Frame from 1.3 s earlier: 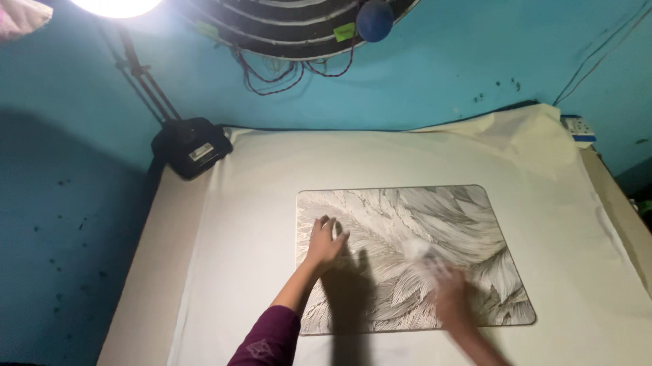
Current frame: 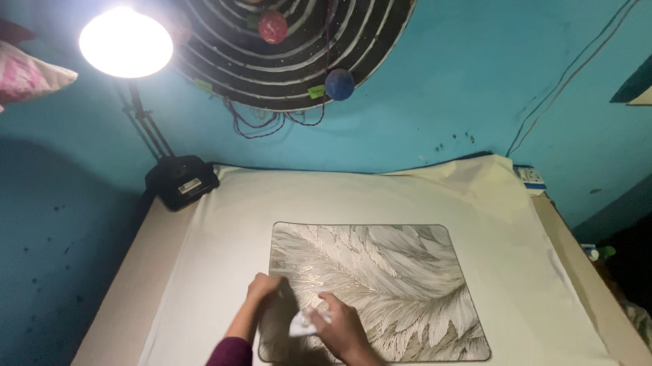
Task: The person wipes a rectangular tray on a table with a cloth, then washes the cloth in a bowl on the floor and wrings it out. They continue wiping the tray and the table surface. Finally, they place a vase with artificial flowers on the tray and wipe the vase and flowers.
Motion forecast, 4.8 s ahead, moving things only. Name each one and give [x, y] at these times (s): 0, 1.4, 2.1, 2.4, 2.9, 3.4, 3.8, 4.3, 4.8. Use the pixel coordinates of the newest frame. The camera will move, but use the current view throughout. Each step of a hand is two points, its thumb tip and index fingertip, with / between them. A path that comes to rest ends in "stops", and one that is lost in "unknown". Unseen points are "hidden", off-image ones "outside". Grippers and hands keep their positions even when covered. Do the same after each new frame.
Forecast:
feather-patterned rectangular tray mat: [369, 287] [396, 240] [396, 240] [396, 240] [396, 240] [396, 240] [396, 240] [390, 247] [407, 225]
small white wiping cloth: [306, 322] [453, 264] [345, 227] [338, 207] [320, 261] [461, 277] [378, 212] [452, 237] [468, 225]
left hand: [284, 287]/[271, 278] [310, 291]/[307, 251] [304, 297]/[309, 263] [305, 305]/[311, 263] [312, 262]/[311, 236] [315, 292]/[324, 256] [341, 287]/[334, 247] [320, 238]/[291, 228] [308, 211]/[300, 209]
right hand: [311, 310]/[320, 297] [444, 260]/[450, 253] [349, 256]/[335, 238] [344, 232]/[333, 207] [319, 277]/[310, 260] [447, 300]/[450, 272] [386, 229]/[374, 213] [443, 224]/[466, 226] [461, 196]/[470, 201]

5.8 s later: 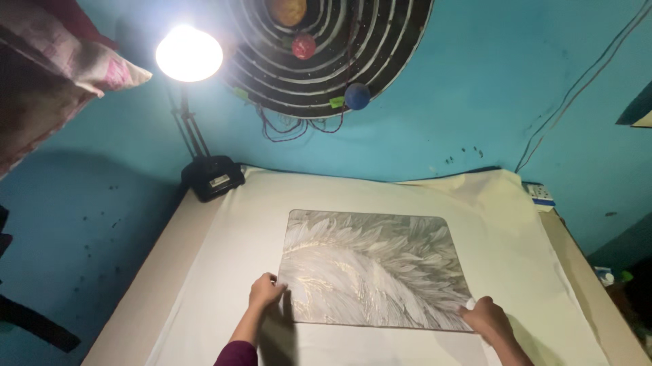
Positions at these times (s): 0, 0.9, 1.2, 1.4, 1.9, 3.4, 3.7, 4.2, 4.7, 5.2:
feather-patterned rectangular tray mat: [373, 266] [378, 281] [377, 282] [377, 283] [377, 281] [391, 290] stops
small white wiping cloth: [470, 306] [482, 321] [480, 323] [485, 326] [479, 312] [543, 340] [543, 338] [543, 341] [554, 344] [566, 364]
left hand: [286, 282]/[275, 278] [281, 298]/[274, 292] [278, 300]/[273, 297] [280, 297]/[273, 298] [279, 289]/[276, 284] [537, 333]/[524, 325] [550, 330]/[529, 325] [541, 347]/[538, 326] [559, 345]/[534, 327] outside/[550, 349]
right hand: [458, 303]/[482, 305] [481, 329]/[486, 314] [484, 331]/[485, 324] [482, 330]/[493, 322] [478, 328]/[489, 310] [558, 348]/[560, 331] [563, 363]/[546, 325] [561, 354]/[546, 333] [574, 362]/[567, 328] [585, 323]/[577, 342]

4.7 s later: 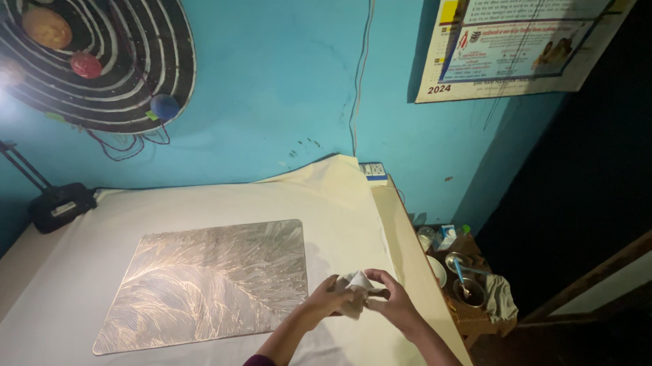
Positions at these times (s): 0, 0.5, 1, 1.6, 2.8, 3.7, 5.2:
small white wiping cloth: [354, 292] [365, 306] [366, 300] [369, 275] [359, 294] [355, 299] [383, 284]
left hand: [353, 291]/[347, 282] [357, 308]/[355, 297] [358, 291]/[356, 295] [335, 273]/[323, 267] [331, 293]/[320, 292] [323, 294]/[312, 285] [388, 286]/[381, 262]
right hand: [364, 303]/[365, 275] [378, 268]/[381, 286] [383, 278]/[383, 276] [392, 267]/[397, 261] [388, 289]/[392, 295] [384, 297]/[395, 292] [396, 264]/[385, 270]

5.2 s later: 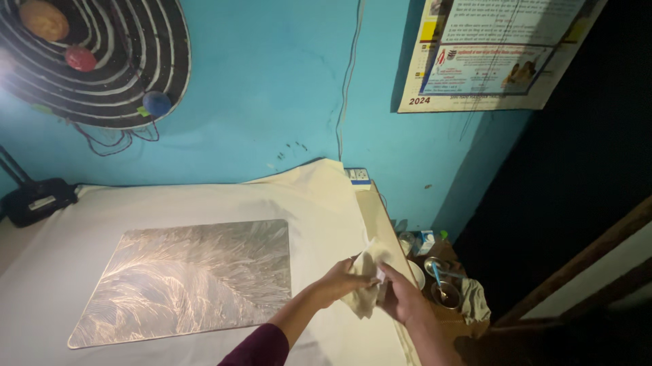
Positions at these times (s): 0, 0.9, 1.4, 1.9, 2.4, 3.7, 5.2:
small white wiping cloth: [367, 280] [402, 262] [369, 270] [385, 277] [419, 281] [476, 265] [462, 259]
left hand: [372, 280]/[366, 259] [389, 280]/[383, 279] [361, 243]/[373, 269] [376, 272]/[382, 271] [400, 272]/[412, 269] [424, 260]/[418, 262] [426, 257]/[423, 258]
right hand: [380, 259]/[369, 267] [413, 258]/[415, 254] [396, 280]/[382, 254] [400, 283]/[396, 270] [439, 291]/[441, 272] [486, 274]/[489, 280] [418, 301]/[414, 302]

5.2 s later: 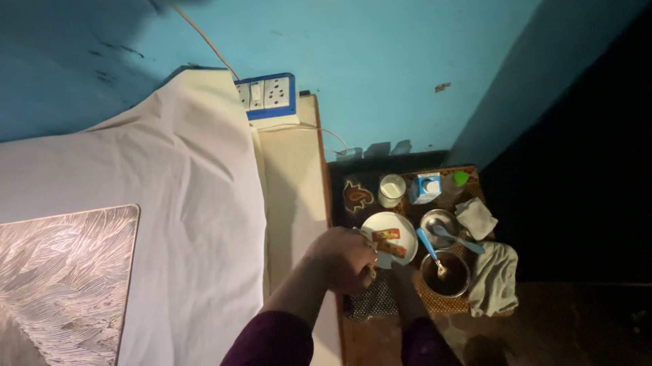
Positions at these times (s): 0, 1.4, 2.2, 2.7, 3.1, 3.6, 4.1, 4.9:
white plate with orange snack packets: [389, 239] [411, 264] [395, 248] [347, 275] [347, 275] [347, 275] hidden hidden
left hand: [362, 275]/[358, 272] [373, 275]/[369, 270] [371, 272]/[366, 269] [361, 271]/[360, 265] outside outside unknown
right hand: [388, 256]/[387, 249] [422, 286]/[419, 279] [390, 260]/[386, 257] [410, 268]/[407, 255] [158, 339]/[129, 301] outside unknown

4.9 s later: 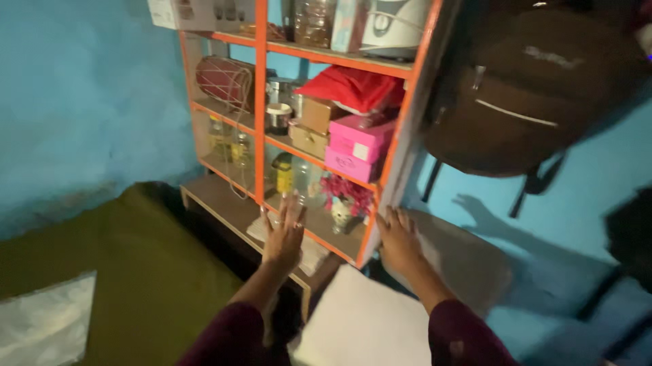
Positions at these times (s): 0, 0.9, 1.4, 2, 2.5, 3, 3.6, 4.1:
vase with pink artificial flowers: [344, 203] [344, 203] [334, 210] [310, 214] [256, 273] hidden hidden hidden
left hand: [295, 243]/[305, 207] [282, 238]/[288, 216] [267, 242]/[269, 224] [243, 250]/[242, 236] [226, 350]/[188, 307] unknown
right hand: [388, 244]/[376, 214] [350, 247]/[352, 240] [334, 246]/[337, 241] [322, 253]/[325, 248] [242, 309]/[234, 300] unknown

